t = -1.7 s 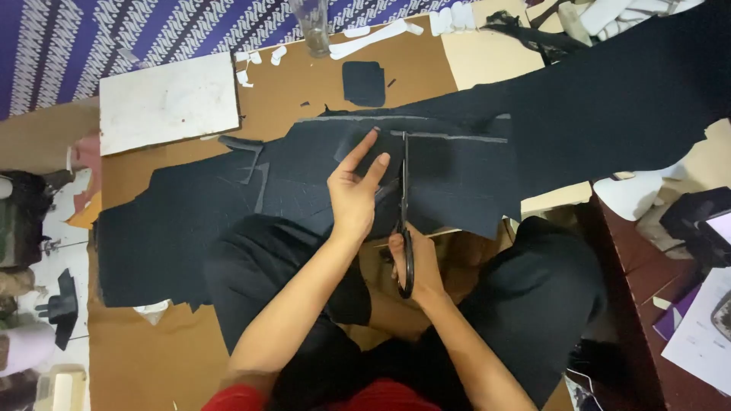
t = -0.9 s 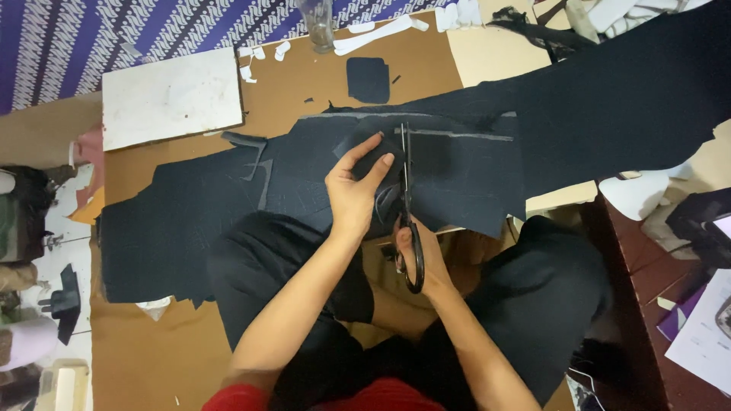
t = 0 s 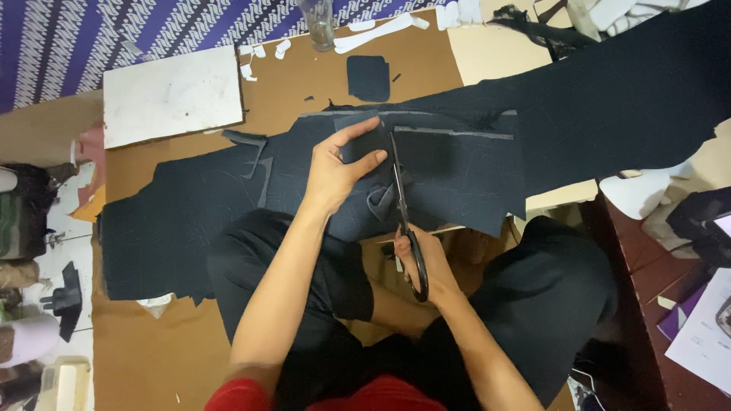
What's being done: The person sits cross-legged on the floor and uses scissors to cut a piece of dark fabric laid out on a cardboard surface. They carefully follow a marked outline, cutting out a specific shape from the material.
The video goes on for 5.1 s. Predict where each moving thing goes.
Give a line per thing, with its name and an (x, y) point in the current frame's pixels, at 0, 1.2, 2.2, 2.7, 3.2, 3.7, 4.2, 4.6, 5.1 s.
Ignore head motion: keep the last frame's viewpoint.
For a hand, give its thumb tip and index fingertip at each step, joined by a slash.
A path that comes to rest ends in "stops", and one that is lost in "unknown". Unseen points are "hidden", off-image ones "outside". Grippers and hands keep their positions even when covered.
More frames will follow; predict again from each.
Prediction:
black-handled scissors: (404, 219) (409, 218) (412, 213) (452, 192) (460, 189) (461, 194) (481, 199) (488, 205) (499, 206)
small rounded dark fabric piece: (364, 139) (379, 149) (382, 152) (390, 185) (393, 172) (385, 155) (368, 62) (382, 70) (382, 70)
left hand: (390, 157)/(377, 121) (399, 174)/(391, 118) (402, 174)/(391, 121) (390, 178)/(399, 164) (390, 170)/(397, 144) (388, 150)/(373, 146) (362, 78)/(334, 79) (410, 210)/(399, 155) (368, 187)/(338, 134)
right hand: (396, 231)/(397, 257) (404, 228)/(399, 252) (403, 228)/(402, 243) (427, 200)/(425, 207) (409, 213)/(428, 206) (411, 192)/(431, 199) (430, 197)/(446, 202) (441, 202)/(455, 207) (462, 204)/(477, 210)

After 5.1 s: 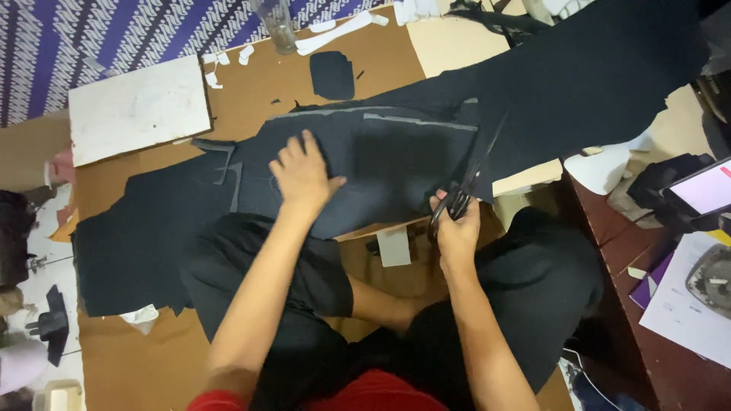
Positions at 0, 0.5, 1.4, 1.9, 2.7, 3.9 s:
black-handled scissors: (466, 192) (449, 197) (388, 227) (386, 221) (390, 223) (396, 217)
dark fabric panel with grey edge: (411, 163) (416, 154) (368, 120) (357, 118) (367, 122) (391, 151)
left hand: (341, 184)/(305, 134) (392, 154)/(376, 147) (362, 156)/(353, 103) (361, 154)/(352, 103) (367, 156)/(358, 106) (383, 164)/(372, 116)
right hand: (431, 193)/(446, 197) (429, 196)/(431, 212) (379, 241)/(371, 242) (379, 236)/(373, 243) (379, 241)/(383, 263) (385, 228)/(384, 248)

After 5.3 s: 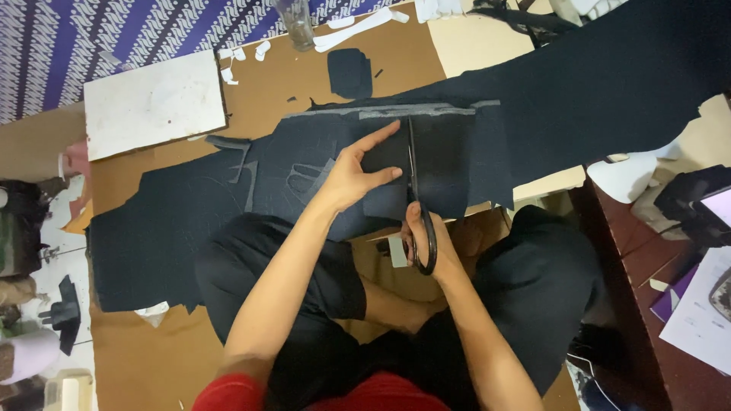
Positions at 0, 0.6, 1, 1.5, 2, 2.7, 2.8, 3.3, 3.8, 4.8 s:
black-handled scissors: (416, 201) (413, 194) (410, 204) (406, 197) (408, 200) (397, 198) (393, 200) (398, 198) (397, 199) (400, 193)
dark fabric panel with grey edge: (417, 166) (415, 165) (406, 163) (424, 175) (430, 184) (438, 195) (412, 187) (411, 193) (400, 198) (380, 200)
small dark fabric cutout: hidden hidden hidden (358, 177) (355, 179) (338, 133) (339, 135) (341, 143) (337, 137) (343, 142)
left hand: (402, 174)/(396, 124) (399, 142)/(379, 119) (373, 128)/(375, 119) (378, 143)/(380, 134) (374, 147)/(378, 139) (382, 138)/(376, 169) (375, 132)/(352, 132) (374, 137)/(364, 140) (371, 137)/(366, 132) (380, 139)/(363, 128)
right hand: (413, 199)/(402, 240) (412, 197)/(394, 228) (423, 203)/(388, 231) (415, 198)/(383, 218) (409, 203)/(393, 241) (402, 207)/(378, 231) (397, 208)/(376, 230) (397, 203)/(383, 229) (392, 208)/(392, 240) (393, 199)/(389, 231)

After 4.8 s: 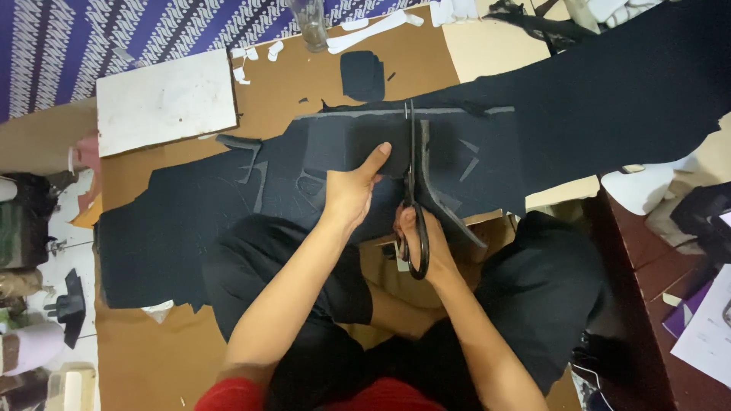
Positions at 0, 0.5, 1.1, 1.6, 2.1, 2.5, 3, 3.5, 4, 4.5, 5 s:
black-handled scissors: (411, 199) (407, 204) (410, 204) (404, 211) (406, 208) (405, 209) (403, 213) (401, 213) (402, 206) (402, 205) (407, 201)
small dark fabric cutout: (355, 146) (344, 135) (348, 135) (349, 116) (352, 117) (353, 117) (357, 118) (361, 115) (370, 121) (371, 123) (380, 133)
left hand: (394, 145)/(376, 133) (378, 137)/(359, 119) (393, 137)/(372, 125) (385, 135)/(301, 92) (391, 147)/(363, 99) (389, 146)/(362, 98) (386, 149)/(366, 96) (383, 152)/(369, 94) (385, 148)/(367, 90) (386, 150)/(368, 94) (396, 161)/(382, 106)
right hand: (404, 205)/(399, 236) (404, 210)/(399, 244) (410, 209)/(392, 233) (398, 215)/(390, 246) (401, 218)/(387, 231) (398, 218)/(390, 236) (399, 228)/(396, 248) (397, 226)/(400, 253) (395, 217)/(392, 240) (392, 217)/(394, 242) (393, 211)/(394, 236)

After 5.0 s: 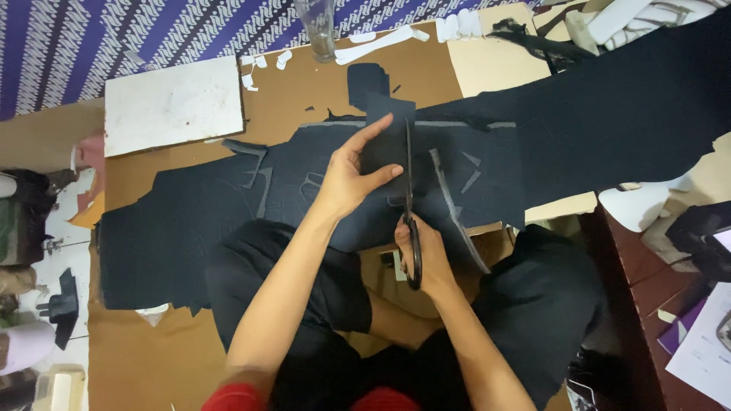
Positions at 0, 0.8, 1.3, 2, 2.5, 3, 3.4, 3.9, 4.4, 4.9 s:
black-handled scissors: (410, 210) (403, 231) (393, 221) (393, 209) (394, 208) (392, 209) (394, 206) (428, 191) (442, 190) (451, 194)
small dark fabric cutout: (386, 143) (377, 149) (350, 167) (350, 157) (350, 157) (349, 160) (355, 159) (377, 182) (392, 177) (371, 87)
left hand: (400, 171)/(389, 117) (381, 142)/(381, 138) (366, 160)/(364, 159) (365, 154)/(362, 155) (370, 153)/(365, 155) (374, 154)/(369, 155) (379, 156)/(374, 154) (372, 192)/(375, 177) (396, 186)/(382, 182) (370, 90)/(340, 86)
right hand: (396, 220)/(395, 244) (398, 244)/(392, 264) (389, 235)/(381, 242) (395, 225)/(383, 237) (392, 222)/(386, 239) (385, 223)/(392, 245) (384, 216)/(396, 244) (395, 198)/(401, 211) (396, 193)/(408, 193) (415, 187)/(410, 201)

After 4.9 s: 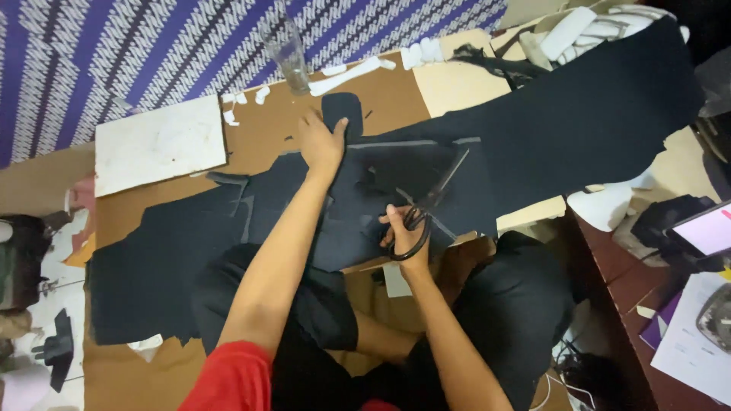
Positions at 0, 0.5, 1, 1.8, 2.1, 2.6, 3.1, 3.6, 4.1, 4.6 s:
black-handled scissors: (425, 208) (468, 215) (475, 208) (477, 208) (470, 209) (378, 264) (394, 250) (394, 249) (393, 248) (397, 241)
dark fabric panel with grey edge: (383, 232) (393, 235) (401, 209) (369, 208) (372, 190) (312, 157) (345, 177) (345, 177) (343, 177) (352, 180)
left hand: (343, 117)/(316, 116) (390, 236)/(379, 228) (366, 194)/(362, 161) (302, 153)/(339, 142) (377, 192)/(397, 206) (343, 168)/(338, 162) (372, 193)/(369, 181) (372, 196)/(370, 192) (372, 199)/(367, 185) (381, 208)/(377, 196)
right hand: (390, 205)/(387, 217) (448, 203)/(434, 210) (439, 221)/(443, 221) (418, 211)/(440, 204) (415, 205)/(439, 205) (368, 278)/(365, 288) (381, 254)/(379, 280) (383, 260)/(380, 274) (381, 258)/(383, 283) (385, 249)/(387, 276)

